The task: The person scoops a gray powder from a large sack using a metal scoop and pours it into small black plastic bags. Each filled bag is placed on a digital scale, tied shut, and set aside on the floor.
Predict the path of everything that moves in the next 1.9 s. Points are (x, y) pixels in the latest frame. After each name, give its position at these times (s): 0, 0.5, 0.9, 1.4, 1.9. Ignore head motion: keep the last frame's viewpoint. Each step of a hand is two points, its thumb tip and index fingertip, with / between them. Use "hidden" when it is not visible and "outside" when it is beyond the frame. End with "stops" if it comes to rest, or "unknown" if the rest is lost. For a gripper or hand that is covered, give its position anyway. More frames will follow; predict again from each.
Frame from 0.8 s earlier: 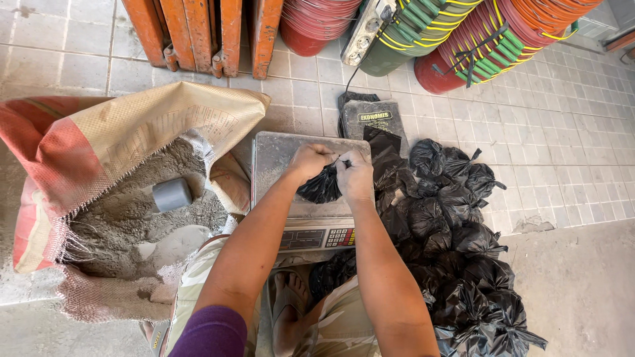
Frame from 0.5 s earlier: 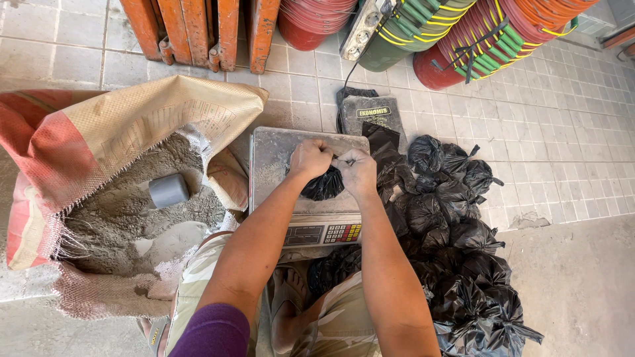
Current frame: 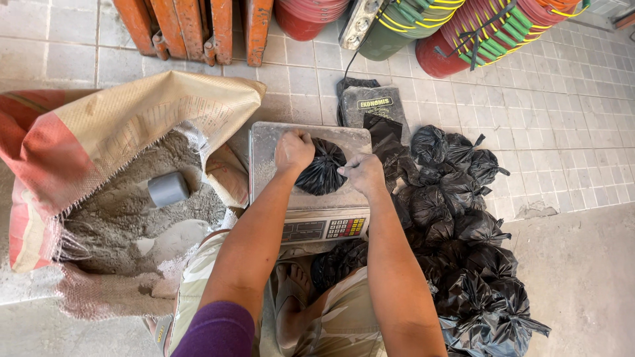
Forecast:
small filled black plastic bag: (320, 169) (322, 175) (350, 181) (415, 260) outside
left hand: (305, 137)/(308, 144) (318, 162)/(321, 162) (346, 159)/(355, 155) (420, 236)/(429, 238) outside
right hand: (340, 171)/(344, 168) (323, 170)/(324, 155) (357, 166)/(356, 157) (428, 244)/(433, 244) outside

